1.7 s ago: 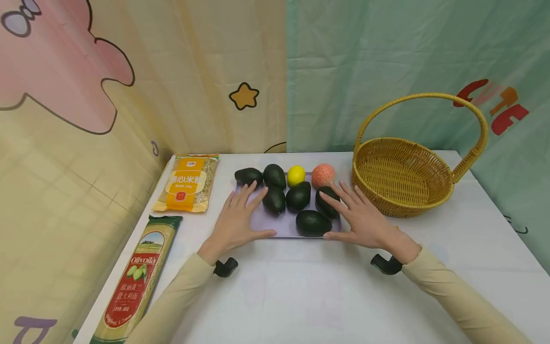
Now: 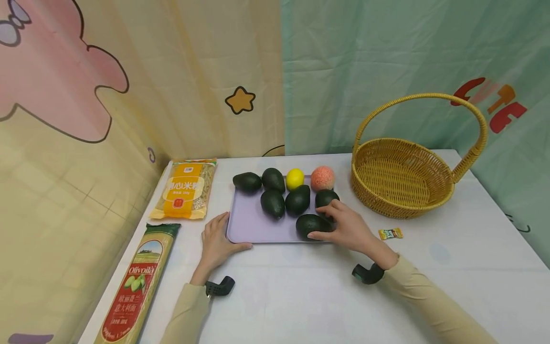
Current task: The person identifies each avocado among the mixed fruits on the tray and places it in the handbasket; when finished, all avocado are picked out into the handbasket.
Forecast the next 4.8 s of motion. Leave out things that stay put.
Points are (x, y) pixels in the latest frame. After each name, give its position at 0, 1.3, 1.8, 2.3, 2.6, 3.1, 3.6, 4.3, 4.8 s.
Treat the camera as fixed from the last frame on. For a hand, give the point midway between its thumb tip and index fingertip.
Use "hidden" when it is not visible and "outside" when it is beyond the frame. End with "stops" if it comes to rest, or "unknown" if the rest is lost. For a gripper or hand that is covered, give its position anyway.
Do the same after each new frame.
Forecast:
dark green avocado: (313, 227) (313, 226) (316, 224) (321, 214) (324, 205) (339, 187) (373, 163) (399, 138) (393, 147)
right hand: (312, 226) (309, 228) (311, 227) (315, 217) (320, 208) (338, 188) (376, 161) (401, 134) (393, 141)

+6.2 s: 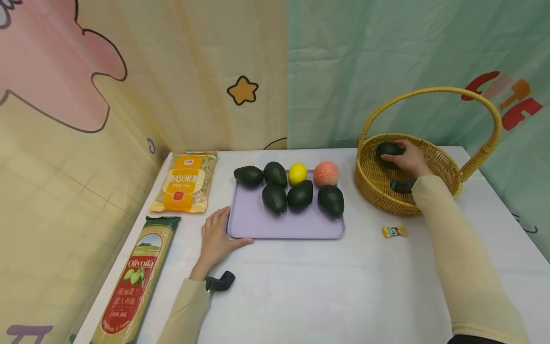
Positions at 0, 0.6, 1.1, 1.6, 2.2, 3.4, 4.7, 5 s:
right hand: (388, 148) (387, 148) (394, 145) (403, 142) (370, 166) (327, 198) (324, 201) (324, 202)

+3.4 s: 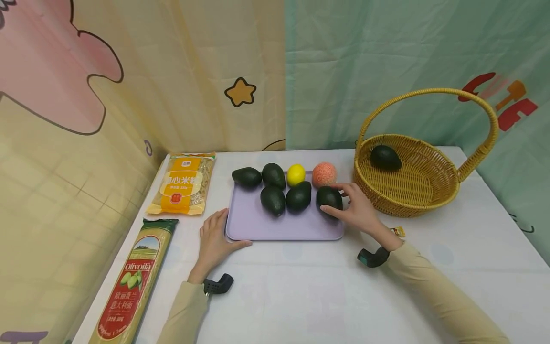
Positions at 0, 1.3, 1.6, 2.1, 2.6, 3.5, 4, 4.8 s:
dark green avocado: (329, 203) (328, 204) (327, 205) (331, 198) (343, 182) (399, 153) (416, 145) (416, 155)
right hand: (326, 199) (322, 202) (322, 203) (327, 194) (342, 177) (402, 149) (418, 136) (418, 147)

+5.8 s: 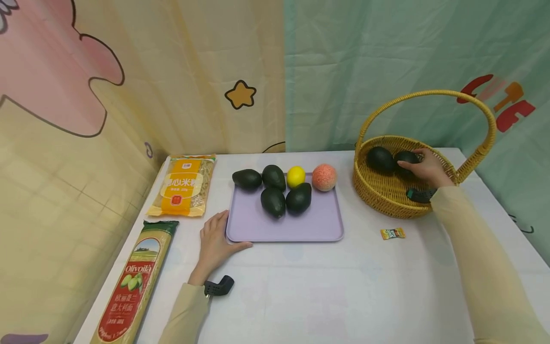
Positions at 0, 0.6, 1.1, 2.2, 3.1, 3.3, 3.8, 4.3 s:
right hand: (408, 155) (411, 156) (411, 154) (408, 144) (350, 170) (337, 178) (312, 190) (306, 191)

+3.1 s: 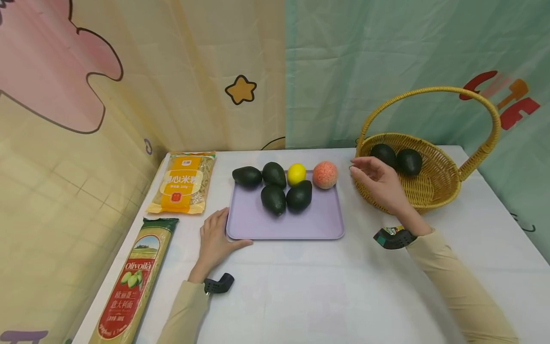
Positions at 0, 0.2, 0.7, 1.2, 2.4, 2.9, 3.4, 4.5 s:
dark green avocado: (299, 196) (299, 196) (299, 196) (299, 196) (299, 197) (300, 201) (303, 205) (319, 182)
right hand: (352, 168) (338, 176) (313, 188) (307, 189) (301, 188) (301, 194) (304, 197) (325, 175)

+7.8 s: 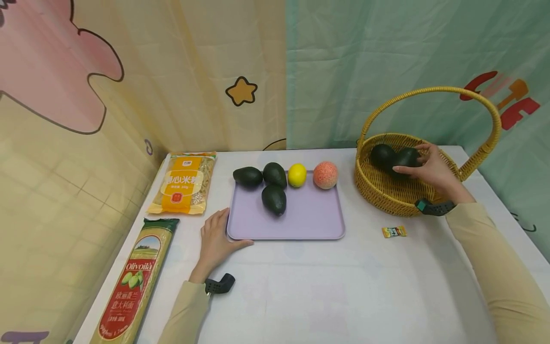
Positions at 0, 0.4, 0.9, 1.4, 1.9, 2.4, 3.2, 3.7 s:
dark green avocado: (405, 162) (404, 167) (400, 172) stops
right hand: (409, 156) (407, 162) (402, 166) (402, 167) (401, 166) (402, 166) (402, 165) (408, 158)

